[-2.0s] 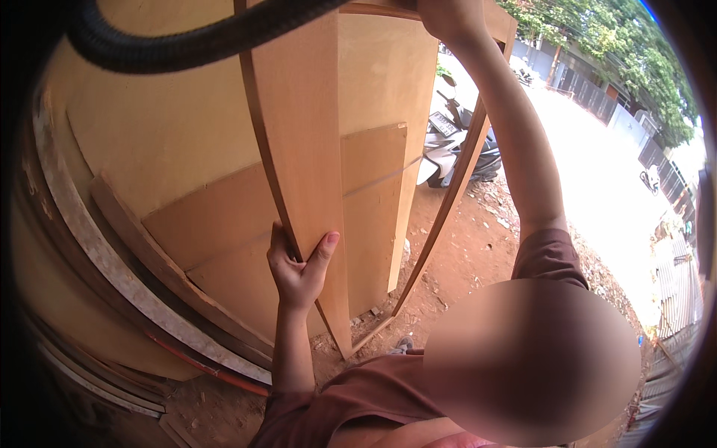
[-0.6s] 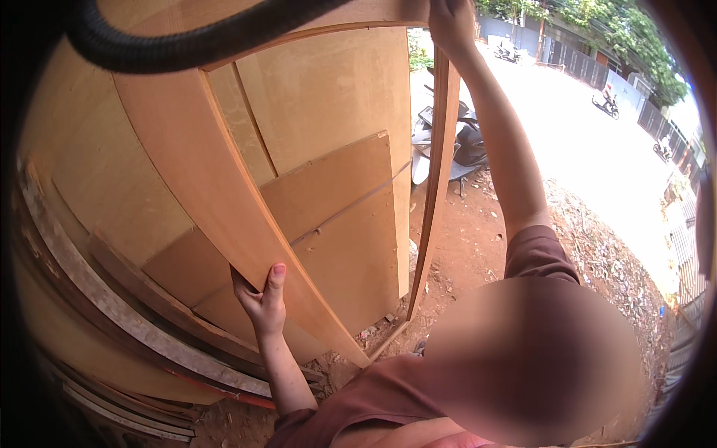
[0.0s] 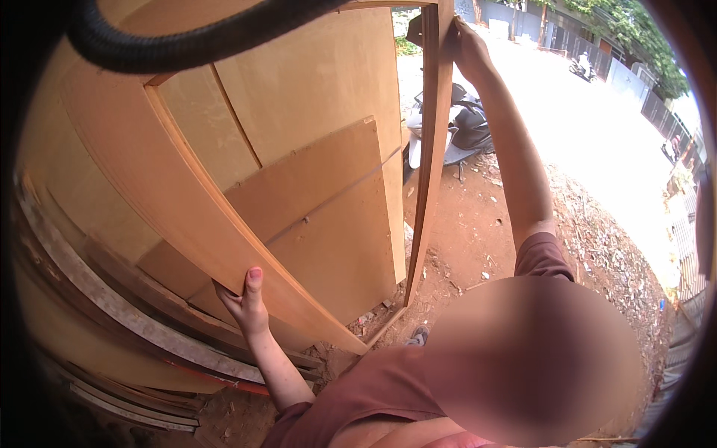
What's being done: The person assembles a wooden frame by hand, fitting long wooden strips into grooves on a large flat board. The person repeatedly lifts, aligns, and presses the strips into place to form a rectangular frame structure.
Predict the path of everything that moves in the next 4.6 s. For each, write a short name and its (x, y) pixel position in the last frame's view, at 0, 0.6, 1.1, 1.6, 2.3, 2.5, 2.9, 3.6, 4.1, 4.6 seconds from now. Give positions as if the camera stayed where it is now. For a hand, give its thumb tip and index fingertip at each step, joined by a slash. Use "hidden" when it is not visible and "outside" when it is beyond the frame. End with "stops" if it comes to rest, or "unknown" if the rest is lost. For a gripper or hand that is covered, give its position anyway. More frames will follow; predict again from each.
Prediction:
rectangular wooden frame: (319, 174) (286, 186) (279, 178) (279, 180) (281, 174) (280, 173) (290, 168) (297, 180) (289, 209) (304, 246)
brown piece of sandpaper: (431, 30) (419, 209) (391, 155) (402, 239) (392, 221) (387, 189) outside outside (183, 147) (508, 319)
left hand: (252, 270)/(227, 251) (217, 289)/(194, 274) (197, 283)/(199, 265) (201, 276)/(190, 265) (203, 253)/(186, 251) (209, 250)/(189, 247) (222, 244)/(198, 235) (235, 221)/(224, 210) (202, 216)/(220, 200) (200, 186)/(204, 174)
right hand: (460, 24)/(446, 27) (439, 202)/(419, 206) (428, 147)/(410, 156) (426, 213)/(407, 216) (417, 186)/(396, 195) (420, 157)/(391, 166) outside (269, 7)/outside (209, 156)/(204, 151) (520, 303)/(515, 311)

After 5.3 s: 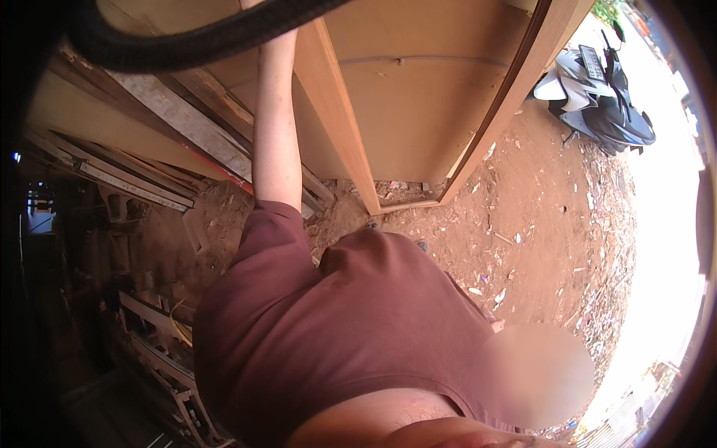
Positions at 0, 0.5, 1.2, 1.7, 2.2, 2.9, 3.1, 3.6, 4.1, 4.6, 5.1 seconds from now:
rectangular wooden frame: (414, 78) (418, 73) (476, 75) (369, 12) (423, 7) (514, 141) (528, 155) (537, 171) (515, 173) (523, 192) (532, 205)
brown piece of sandpaper: hidden hidden hidden (459, 291) outside hidden (365, 125) (432, 130) (433, 182) (602, 207) hidden
left hand: outside (354, 148)/(343, 143) (214, 55)/(254, 45) (307, 30)/(351, 21) (332, 51)/(385, 80) (456, 141)/(441, 180) (456, 150)/(486, 183) (482, 149)/(497, 211) (457, 130)/(477, 225) (479, 145)/(473, 233) (465, 159)/(472, 254)
right hand: (502, 318)/(496, 322) (499, 304)/(491, 310) (466, 302)/(460, 308) (475, 294)/(463, 282) outside (271, 1)/outside (349, 148)/(354, 103) (395, 170)/(411, 92) (397, 206)/(415, 143) (473, 214)/(527, 167) unknown

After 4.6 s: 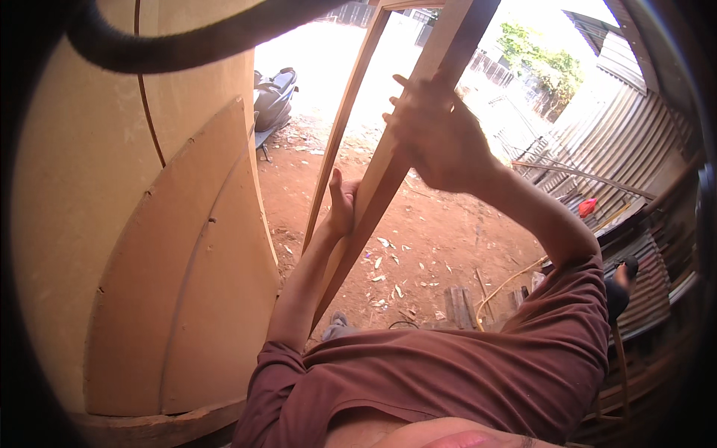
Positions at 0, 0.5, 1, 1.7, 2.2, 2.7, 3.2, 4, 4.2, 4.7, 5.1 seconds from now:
rectangular wooden frame: (367, 151) (377, 147) (369, 139) (371, 139) (328, 117) (270, 118) (260, 124) (275, 112) (259, 111) (243, 112) (241, 108)
brown piece of sandpaper: (420, 99) (476, 12) (447, 26) hidden hidden outside outside outside outside outside outside
left hand: (335, 167)/(377, 192) (345, 174)/(389, 194) (339, 170)/(376, 194) (333, 190)/(366, 214) (309, 209)/(328, 235) (276, 213)/(278, 223) (251, 224)/(264, 208) (287, 247)/(287, 222) (283, 245)/(280, 222) (269, 238)/(270, 217) (273, 242)/(274, 217)
right hand: (406, 143)/(396, 119) (463, 44)/(450, 23) (428, 73)/(417, 39) outside outside outside outside outside outside outside outside

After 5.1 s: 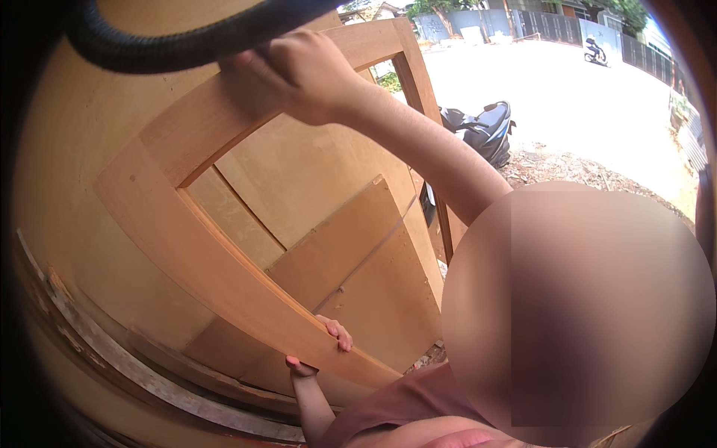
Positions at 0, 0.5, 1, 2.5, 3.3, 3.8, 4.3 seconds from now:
rectangular wooden frame: (319, 230) (315, 235) (322, 236) (342, 284) (327, 272) (335, 263) (333, 237)
brown piece of sandpaper: (244, 69) (235, 62) (269, 49) (202, 63) (170, 90) (368, 13) (387, 9)
left hand: (286, 361)/(333, 332) (274, 354)/(323, 328) (271, 352)/(321, 329) (315, 330)/(354, 315) (310, 354)/(350, 333) (305, 369)/(348, 340) (299, 379)/(342, 345)
right hand: (278, 64)/(274, 62) (252, 67)/(245, 68) (284, 56)/(285, 59) (188, 73)/(201, 71) (185, 103)/(176, 93) (352, 13)/(344, 14) (383, 10)/(372, 14)

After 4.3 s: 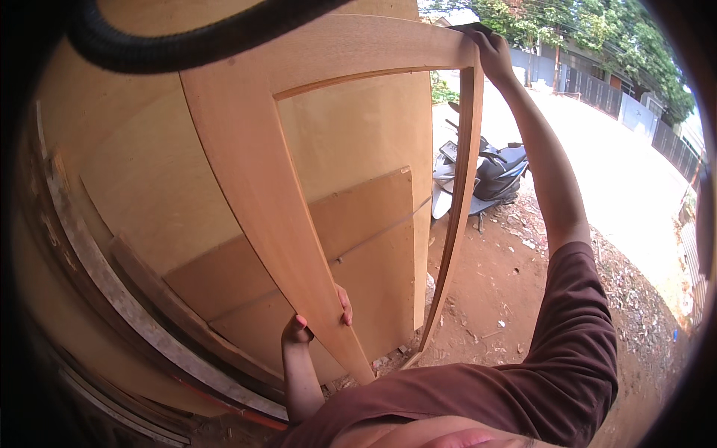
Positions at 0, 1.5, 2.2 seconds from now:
rectangular wooden frame: (370, 196) (356, 218) (328, 234)
brown piece of sandpaper: (470, 29) (205, 94) (389, 280)
left hand: (297, 321)/(341, 303) (286, 325)/(331, 308) (270, 278)/(318, 274)
right hand: (468, 29)/(456, 28) (210, 63)/(210, 41) (403, 280)/(395, 276)

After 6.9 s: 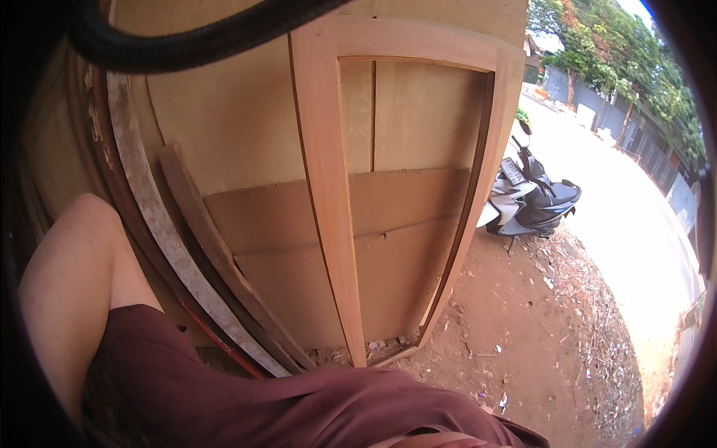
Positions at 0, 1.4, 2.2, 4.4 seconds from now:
rectangular wooden frame: (401, 190) (401, 190) (401, 190) (403, 171)
brown piece of sandpaper: hidden (450, 420) (461, 411) (514, 71)
right hand: (477, 390)/(473, 392) (449, 418)/(448, 421) (467, 414)/(466, 412) (492, 73)/(506, 55)

